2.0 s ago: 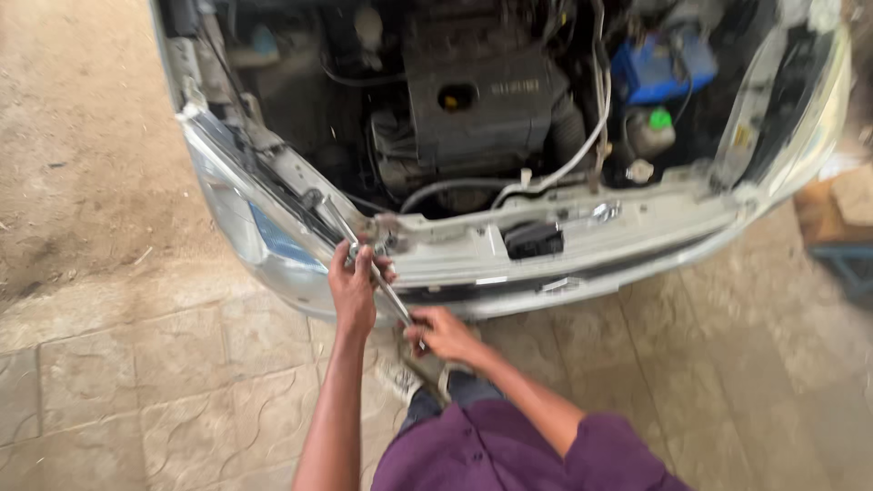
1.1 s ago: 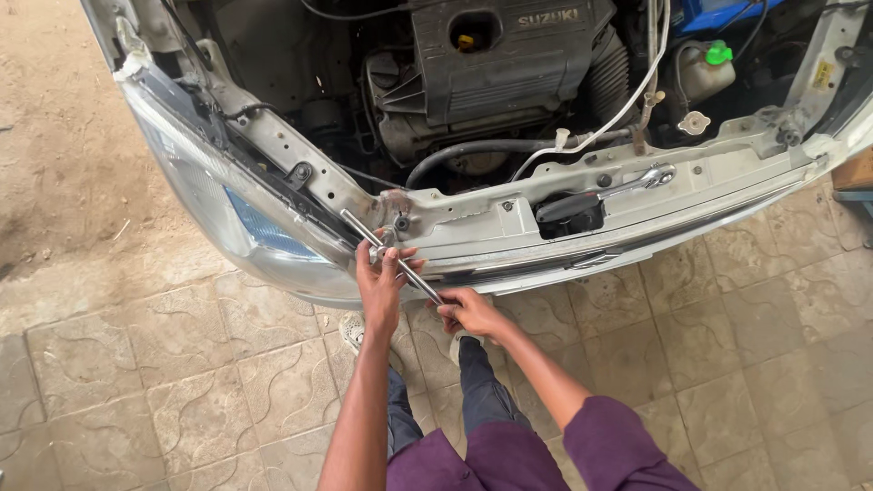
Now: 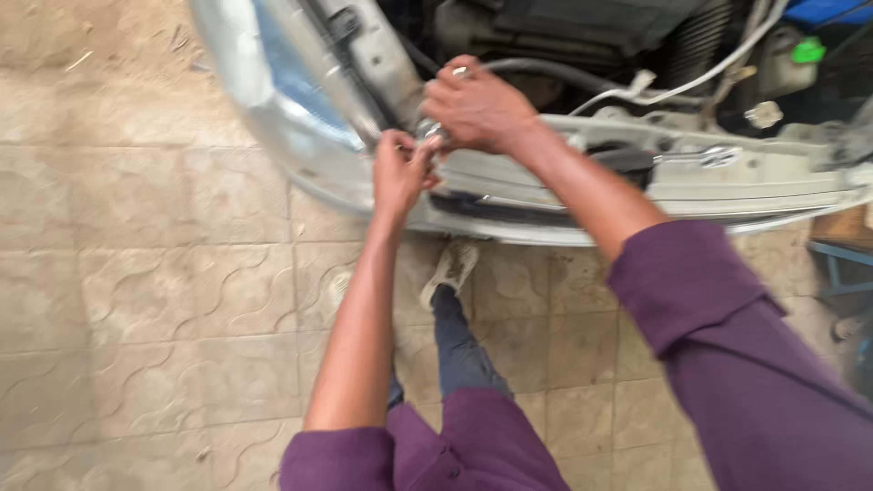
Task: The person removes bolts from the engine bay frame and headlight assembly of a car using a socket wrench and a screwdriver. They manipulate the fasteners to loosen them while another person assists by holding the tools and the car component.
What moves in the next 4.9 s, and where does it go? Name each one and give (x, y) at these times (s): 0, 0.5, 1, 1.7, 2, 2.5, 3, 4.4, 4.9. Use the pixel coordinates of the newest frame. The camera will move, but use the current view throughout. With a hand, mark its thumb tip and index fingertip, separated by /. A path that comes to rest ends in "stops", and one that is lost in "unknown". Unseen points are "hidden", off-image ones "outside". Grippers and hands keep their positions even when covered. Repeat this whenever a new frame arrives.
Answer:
chrome sliding T-handle socket wrench: (431, 134) (386, 143) (407, 101) (415, 160) (427, 162) (425, 167) (429, 169) (387, 110) (445, 78)
left hand: (435, 138)/(413, 146) (334, 141)/(321, 145) (373, 28)/(358, 29) (382, 208)/(363, 211) (412, 207)/(401, 218) (410, 202)/(403, 219) (403, 197)/(395, 212) (357, 80)/(323, 64) (453, 12)/(452, 9)
right hand: (446, 155)/(445, 112) (437, 163)/(470, 152) (454, 161)/(462, 155) (451, 129)/(457, 122) (454, 117)/(452, 112) (448, 125)/(459, 107) (456, 159)/(479, 126) (437, 148)/(457, 148) (435, 136)/(437, 149)

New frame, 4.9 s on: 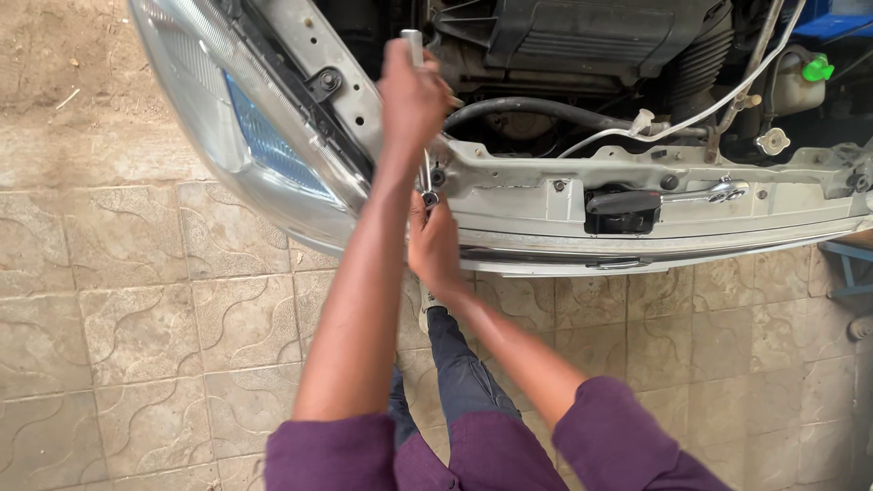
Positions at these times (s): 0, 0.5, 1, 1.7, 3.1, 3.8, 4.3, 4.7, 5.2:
chrome sliding T-handle socket wrench: (421, 130) (448, 191) (447, 194) (421, 194) (379, 152) (426, 167) (446, 195) (440, 194) (404, 205)
left hand: (428, 63)/(427, 58) (535, 181)/(531, 177) (535, 226)/(535, 209) (490, 265)/(517, 245) (346, 97)/(314, 71) (485, 77)/(488, 61) (530, 198)/(538, 179) (531, 218)/(512, 220) (439, 282)/(437, 276)
right hand: (412, 193)/(417, 200) (400, 280)/(410, 253) (389, 233)/(361, 177) (402, 172)/(371, 129) (435, 206)/(440, 211) (386, 201)/(379, 221) (523, 228)/(526, 235) (373, 203)/(358, 204) (381, 165)/(386, 152)

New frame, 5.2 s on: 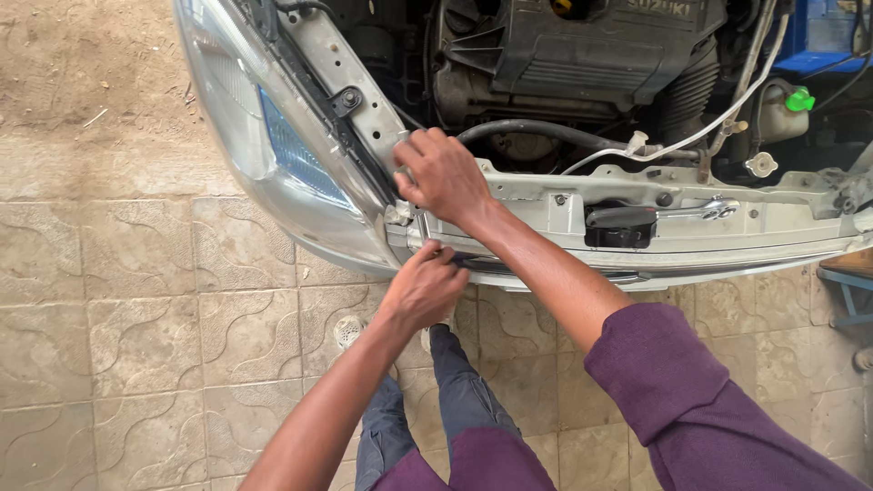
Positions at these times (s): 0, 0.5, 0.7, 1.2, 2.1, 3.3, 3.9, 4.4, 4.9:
chrome sliding T-handle socket wrench: (420, 214) (420, 203) (407, 200) (401, 203) (455, 167) (452, 212) (434, 207) stops
left hand: (451, 288)/(449, 283) (399, 269)/(386, 275) (361, 232)/(358, 236) (364, 200)/(324, 182) (467, 113)/(463, 93) (536, 210)/(529, 195) (519, 241)/(518, 235) (486, 289)/(475, 293) (452, 279)/(443, 256)
right hand: (401, 177)/(405, 165) (420, 159)/(437, 158) (435, 177)/(450, 168) (461, 218)/(469, 216) (415, 245)/(420, 252) (379, 222)/(351, 226) (373, 179)/(381, 192) (411, 158)/(410, 133) (408, 154)/(421, 147)

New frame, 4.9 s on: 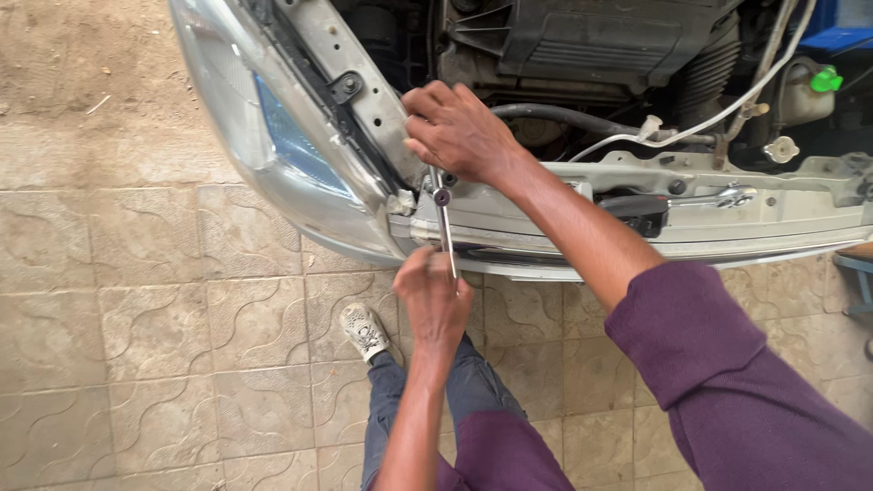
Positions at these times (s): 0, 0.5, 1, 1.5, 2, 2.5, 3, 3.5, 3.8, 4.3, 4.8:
chrome sliding T-handle socket wrench: (442, 199) (435, 207) (430, 211) (430, 229) (425, 221) (419, 220) (407, 227) (396, 216) (395, 206) (425, 148) (421, 160)
left hand: (456, 273)/(446, 250) (453, 265)/(456, 269) (423, 274)/(430, 268) (400, 269)/(403, 268) (414, 267)/(423, 275) (393, 249)/(396, 269) (327, 253)/(342, 245) (294, 208)/(321, 210) (291, 164)/(320, 170) (421, 63)/(435, 58) (414, 69)/(430, 82)
right hand: (409, 142)/(422, 135) (443, 225)/(433, 170) (439, 218)/(454, 167) (447, 221)/(465, 187) (441, 211)/(459, 174) (443, 211)/(464, 177) (440, 216)/(461, 185) (435, 220)/(468, 204) (431, 215)/(463, 213) (423, 209)/(430, 237) (438, 221)/(454, 246)

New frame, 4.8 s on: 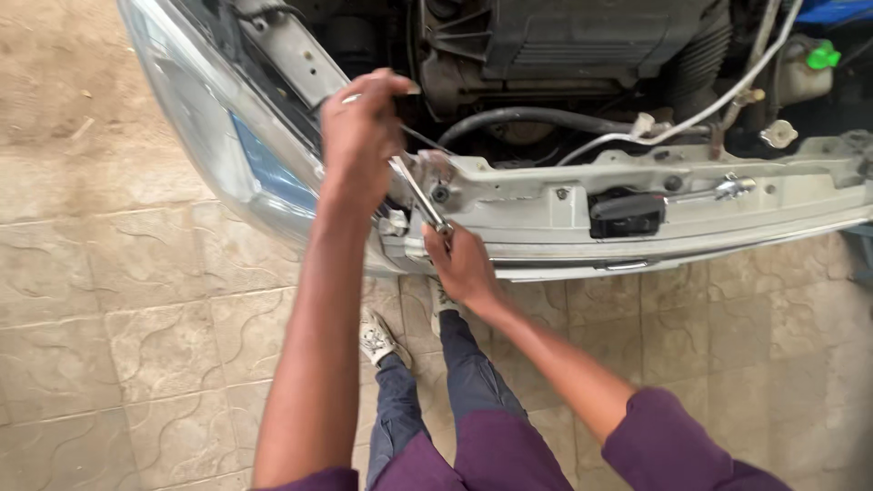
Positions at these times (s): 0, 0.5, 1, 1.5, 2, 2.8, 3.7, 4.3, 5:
chrome sliding T-handle socket wrench: (401, 169) (378, 180) (435, 153) (435, 160) (457, 171) (442, 166) (452, 171) (456, 169) (459, 186)
left hand: (386, 78)/(404, 90) (305, 84)/(344, 108) (465, 76)/(453, 86) (450, 88)/(437, 85) (469, 145)/(461, 110) (457, 134)/(454, 141) (425, 134)/(427, 114) (424, 213)/(410, 210) (451, 201)/(411, 220)
right hand: (423, 229)/(442, 252) (412, 230)/(426, 245) (417, 214)/(418, 245) (427, 238)/(440, 238) (470, 216)/(390, 148) (429, 210)/(412, 203) (433, 217)/(428, 190) (431, 199)/(427, 182) (448, 207)/(468, 186)

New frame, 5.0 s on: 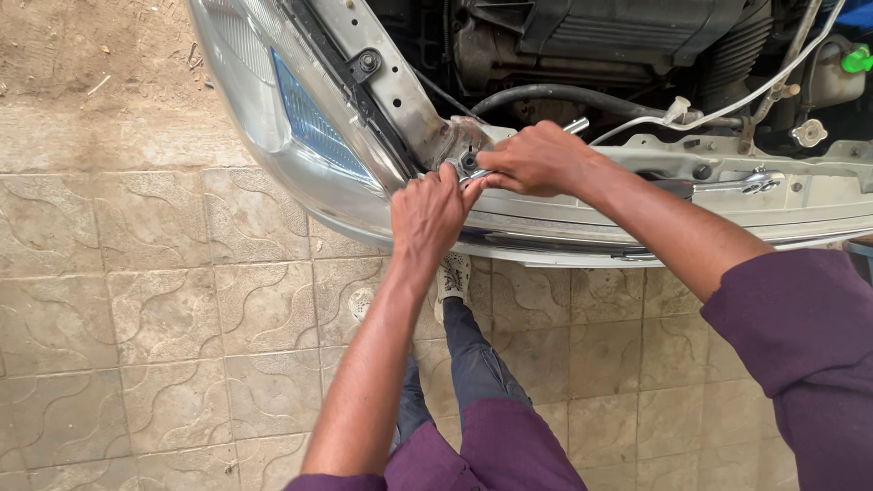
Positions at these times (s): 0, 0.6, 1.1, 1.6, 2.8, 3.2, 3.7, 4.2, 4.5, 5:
chrome sliding T-handle socket wrench: (496, 166) (501, 171) (503, 165) (502, 168) (496, 202) (489, 214) (476, 215) (473, 215) (474, 219) (463, 227)
left hand: (489, 180)/(445, 197) (492, 187)/(450, 195) (487, 173)/(450, 191) (473, 161)/(448, 192) (484, 174)/(450, 205) (483, 184)/(442, 199) (481, 193)/(455, 184) (473, 190)/(459, 188) (475, 196)/(469, 187) (474, 202)/(477, 192)
right hand: (484, 187)/(504, 168) (504, 181)/(526, 165) (503, 177)/(530, 161) (501, 180)/(530, 164) (495, 210)/(526, 217) (487, 224)/(505, 240) (472, 228)/(476, 255) (466, 227)/(447, 252) (444, 230)/(423, 247) (419, 242)/(405, 249)

